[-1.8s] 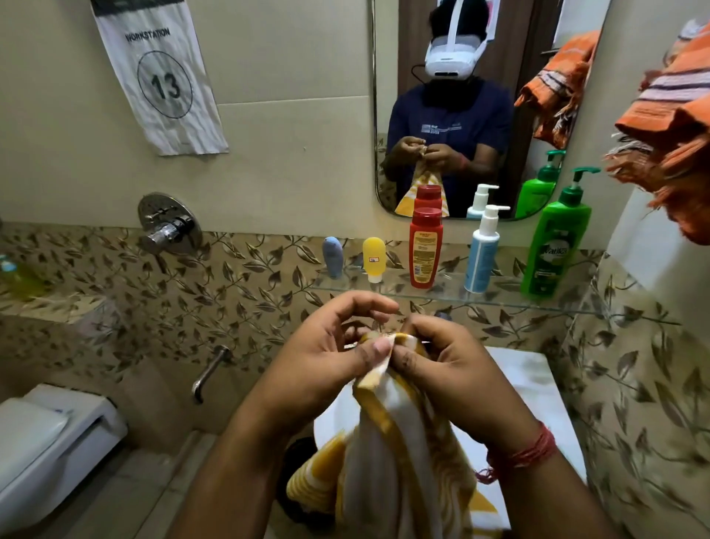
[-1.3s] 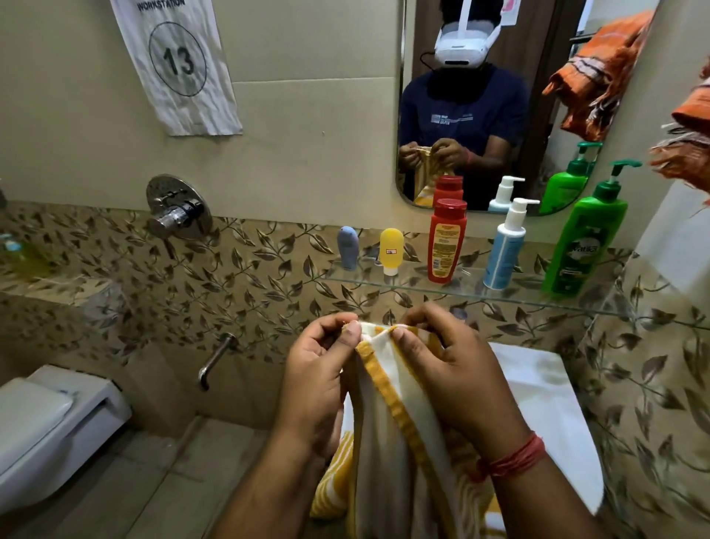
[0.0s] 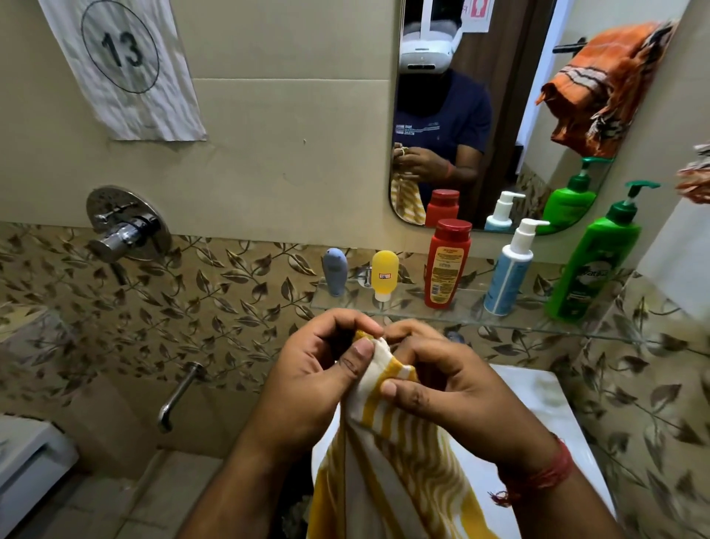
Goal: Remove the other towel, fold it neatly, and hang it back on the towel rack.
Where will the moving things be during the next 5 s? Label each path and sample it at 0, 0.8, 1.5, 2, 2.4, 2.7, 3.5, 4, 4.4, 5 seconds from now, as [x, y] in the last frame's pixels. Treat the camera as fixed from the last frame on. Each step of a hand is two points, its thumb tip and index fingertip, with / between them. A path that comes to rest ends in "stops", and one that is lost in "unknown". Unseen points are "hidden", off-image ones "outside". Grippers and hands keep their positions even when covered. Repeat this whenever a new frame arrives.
yellow and white striped towel: [388, 461] [417, 419] [409, 428] [391, 426] [370, 405] [365, 395] [358, 404] [348, 411] [401, 396] [440, 461]
left hand: [367, 341]/[380, 332] [254, 278]/[258, 264] [320, 256]/[337, 243] [321, 259]/[343, 244] [256, 254]/[258, 238] [229, 243]/[230, 224] [255, 233]/[269, 214] [153, 258]/[147, 238] [192, 288]/[192, 259] [447, 343]/[444, 332]
right hand: [381, 381]/[390, 389] [483, 409]/[498, 429] [452, 433]/[468, 436] [376, 379]/[365, 380] [410, 371]/[401, 377] [428, 379]/[430, 393] [379, 396]/[383, 409] [412, 402]/[428, 419] [520, 299]/[502, 314] [427, 345]/[426, 339]

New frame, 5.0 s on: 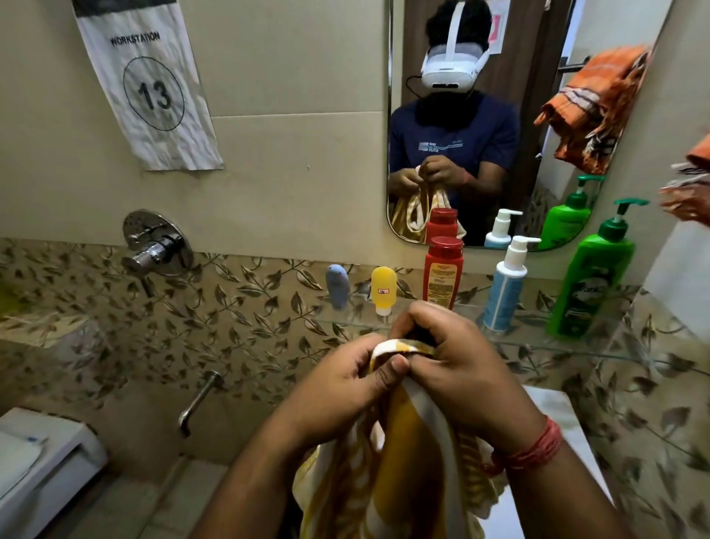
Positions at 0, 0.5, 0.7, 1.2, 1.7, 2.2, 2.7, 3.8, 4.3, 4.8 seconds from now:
yellow and white striped towel: [399, 461] [382, 476] [379, 484] [378, 486] [373, 463] [359, 435] [370, 433] [379, 439] hidden hidden
left hand: [409, 352]/[417, 343] [398, 388]/[414, 370] [397, 417]/[423, 394] [376, 362]/[392, 377] [353, 343]/[355, 350] [261, 301]/[264, 305] [263, 296]/[265, 300] [259, 306]/[263, 308] unknown
right hand: [396, 354]/[392, 348] [376, 370]/[390, 363] [372, 376]/[385, 369] [386, 381]/[404, 378] [418, 389]/[417, 413] [478, 424]/[500, 435] [526, 382]/[523, 370] [564, 386]/[574, 397] unknown

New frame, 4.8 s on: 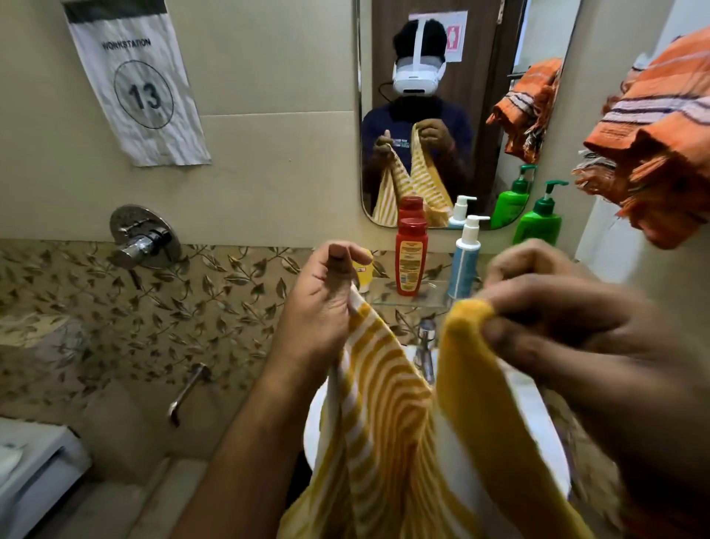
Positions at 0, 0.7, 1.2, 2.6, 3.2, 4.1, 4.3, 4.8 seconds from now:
yellow and white striped towel: hidden [410, 486] [406, 469] [382, 392] [381, 390] [376, 378] [376, 377] [389, 362]

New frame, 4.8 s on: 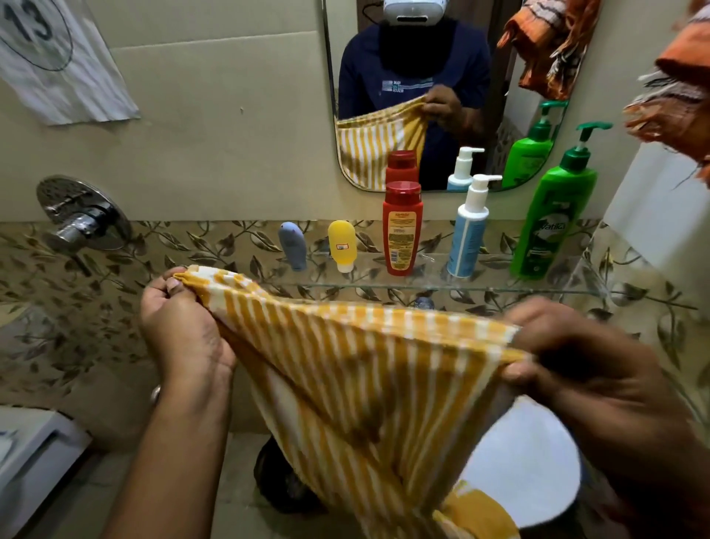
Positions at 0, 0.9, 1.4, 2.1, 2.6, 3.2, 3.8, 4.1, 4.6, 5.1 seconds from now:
yellow and white striped towel: [366, 400] outside outside outside outside outside [167, 504] [249, 533] outside [492, 509]
left hand: [176, 286]/[184, 269] [53, 422]/[69, 398] [43, 370]/[32, 368] outside unknown
right hand: [493, 365]/[500, 369] outside outside outside unknown

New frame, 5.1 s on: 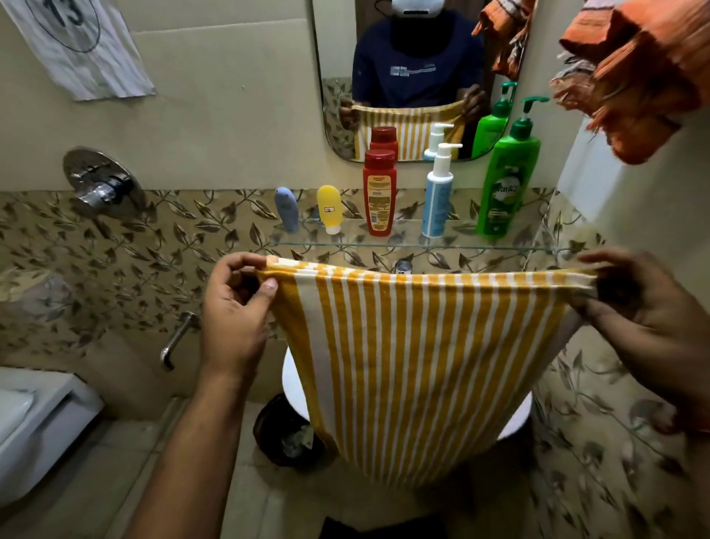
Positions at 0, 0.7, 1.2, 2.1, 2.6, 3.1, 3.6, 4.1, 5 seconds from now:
yellow and white striped towel: [419, 367] [360, 337] [359, 333] [359, 354] [333, 350] [332, 359] [335, 342] [373, 341] [377, 344]
left hand: [271, 280]/[265, 259] [228, 216]/[212, 201] [240, 206]/[218, 187] [248, 242]/[261, 232] [322, 254]/[337, 239] [357, 275]/[365, 242] [337, 253]/[347, 241] [353, 277]/[363, 262] [356, 265]/[365, 266]
right hand: [576, 296]/[577, 257] [544, 222]/[563, 209] [540, 217]/[562, 191] [506, 287]/[482, 290] [384, 306]/[358, 273] [360, 273]/[359, 262] [364, 277]/[362, 260] [380, 251]/[378, 244] [376, 280]/[364, 272]

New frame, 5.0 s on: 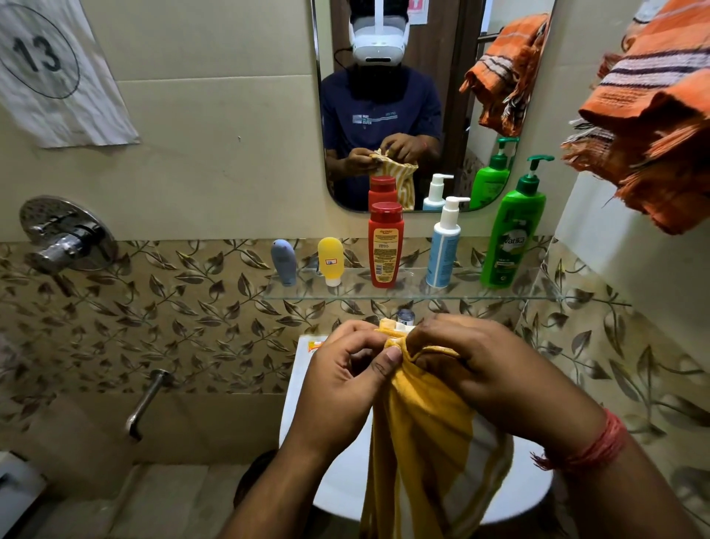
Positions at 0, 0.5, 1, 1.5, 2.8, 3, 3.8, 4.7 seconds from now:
yellow and white striped towel: [430, 445] [431, 445] [415, 398] [410, 395] [421, 381] [433, 366] [410, 449] [456, 488]
left hand: [395, 346]/[402, 345] [406, 346]/[404, 345] [358, 291]/[358, 293] [349, 255]/[346, 256] [341, 277]/[341, 242] [408, 390]/[396, 337] [396, 407]/[395, 381] [417, 385]/[406, 334]
right hand: [417, 361]/[404, 353] [407, 353]/[403, 347] [468, 357]/[479, 350] [461, 284]/[465, 274] [466, 237]/[479, 224] [473, 190]/[487, 183] [463, 357]/[443, 334] [509, 389]/[536, 324]

